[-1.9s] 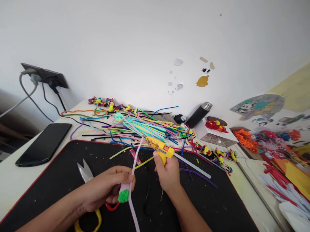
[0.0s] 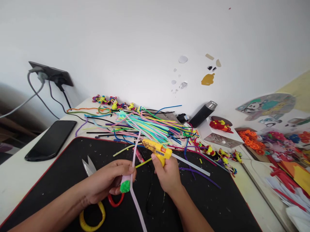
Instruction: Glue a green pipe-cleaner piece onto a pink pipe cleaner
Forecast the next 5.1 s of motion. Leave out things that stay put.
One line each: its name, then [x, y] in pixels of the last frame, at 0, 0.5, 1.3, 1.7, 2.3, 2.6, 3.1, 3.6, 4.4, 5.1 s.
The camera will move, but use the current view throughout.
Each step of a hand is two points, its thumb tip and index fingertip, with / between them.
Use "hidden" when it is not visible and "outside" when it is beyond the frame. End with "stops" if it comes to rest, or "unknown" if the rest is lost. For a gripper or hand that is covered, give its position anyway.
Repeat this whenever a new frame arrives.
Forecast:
yellow hot glue gun: [158, 150] [160, 150] [161, 149] [167, 147] [161, 149] [159, 150] [157, 150] [158, 150] [165, 148] [159, 150]

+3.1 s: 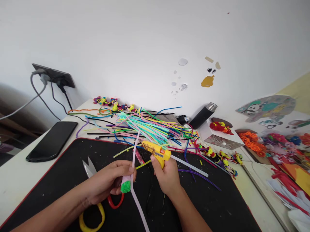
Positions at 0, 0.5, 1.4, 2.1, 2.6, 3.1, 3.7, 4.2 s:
yellow hot glue gun: [157, 151] [159, 152] [166, 149] [159, 151] [159, 151] [160, 151] [162, 150] [165, 148]
right hand: [152, 156]/[153, 170] [153, 155]/[153, 168] [159, 152]/[158, 167] [153, 156]/[154, 169] [153, 156]/[155, 169] [154, 155]/[154, 167] [155, 154]/[153, 162] [157, 152]/[154, 161]

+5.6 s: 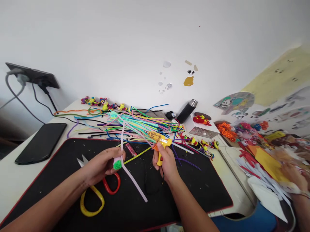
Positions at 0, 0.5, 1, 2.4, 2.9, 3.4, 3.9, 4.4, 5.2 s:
yellow hot glue gun: [161, 140] [168, 166] [166, 162] [165, 160] stops
long pale pink pipe cleaner: [123, 166] [124, 167] [124, 167] [124, 181] [127, 177] [133, 177] [131, 179] [132, 179] [131, 183]
green and pink pipe-cleaner roll: [117, 164] [119, 164] [118, 165] [118, 177] [121, 173] [121, 143] [119, 140] [119, 140] [122, 143]
left hand: [126, 151]/[121, 161] [127, 153]/[123, 162] [127, 154]/[123, 162] [128, 165]/[125, 176] [129, 160]/[130, 168] [121, 141]/[120, 142] [120, 142]/[117, 140] [118, 140]/[119, 141] [121, 140]/[121, 144]
right hand: [159, 142]/[153, 148] [169, 161]/[161, 170] [165, 157]/[160, 170] [130, 145]/[121, 154] [133, 142]/[130, 149] [130, 151]/[131, 160] [126, 154]/[131, 164] [126, 156]/[131, 165] [127, 159]/[130, 168]

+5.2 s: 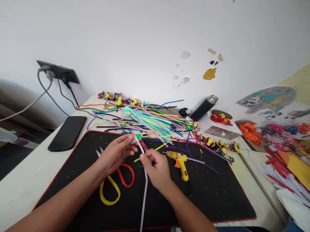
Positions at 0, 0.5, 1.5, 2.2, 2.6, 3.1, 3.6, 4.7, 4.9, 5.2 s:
long pale pink pipe cleaner: [146, 180] [147, 181] [146, 182] [146, 183] [146, 183] [146, 184] [145, 185] [138, 186] stops
left hand: [136, 136]/[136, 139] [139, 141]/[136, 137] [141, 144]/[136, 138] [137, 139]/[134, 139] [137, 139]/[133, 139] [138, 140]/[134, 139] [137, 141]/[133, 139] stops
right hand: [142, 155]/[144, 165] [144, 155]/[148, 165] [143, 157]/[146, 167] [142, 157]/[145, 168] [141, 158]/[144, 168] [141, 158]/[144, 168] [141, 159]/[143, 167] [137, 149]/[137, 156] [139, 147]/[138, 155] [139, 147]/[139, 155]

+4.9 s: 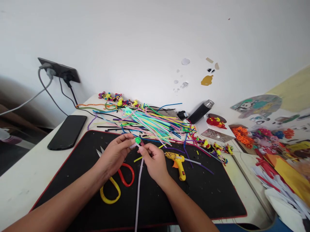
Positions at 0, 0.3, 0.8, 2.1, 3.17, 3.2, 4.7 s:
long pale pink pipe cleaner: [139, 184] [140, 183] [141, 184] [144, 187] [145, 184] stops
green and pink pipe-cleaner roll: [136, 142] [136, 143] [136, 144] [138, 150] [138, 155] [137, 155] [145, 146]
left hand: [137, 140]/[133, 136] [137, 141]/[134, 137] [137, 142]/[134, 138] [139, 147]/[139, 142] [139, 152]/[143, 145] [139, 151]/[143, 145] [146, 150]/[148, 144]
right hand: [140, 147]/[139, 155] [141, 147]/[140, 155] [140, 148]/[140, 156] [141, 151]/[143, 156] [141, 156]/[142, 153] [141, 155]/[142, 153] [148, 147]/[149, 148]

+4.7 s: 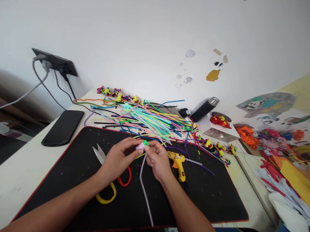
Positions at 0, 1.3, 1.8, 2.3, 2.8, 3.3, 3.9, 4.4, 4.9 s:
long pale pink pipe cleaner: [143, 186] [143, 185] [145, 186] [144, 185] [144, 185] [144, 185] [144, 187] [137, 189] [141, 187]
left hand: [144, 150]/[146, 143] [142, 152]/[146, 147] [141, 151]/[144, 144] [142, 153]/[147, 151] [143, 152]/[148, 150] [143, 153]/[147, 149] [143, 151]/[147, 149] [143, 146]/[140, 144] [144, 143]/[140, 143]
right hand: [146, 146]/[147, 147] [145, 147]/[143, 148] [146, 148]/[146, 148] [147, 149]/[146, 149] [147, 148]/[147, 149] [148, 148]/[147, 149] [147, 148]/[147, 149] [145, 148]/[144, 154] [145, 149]/[143, 156]

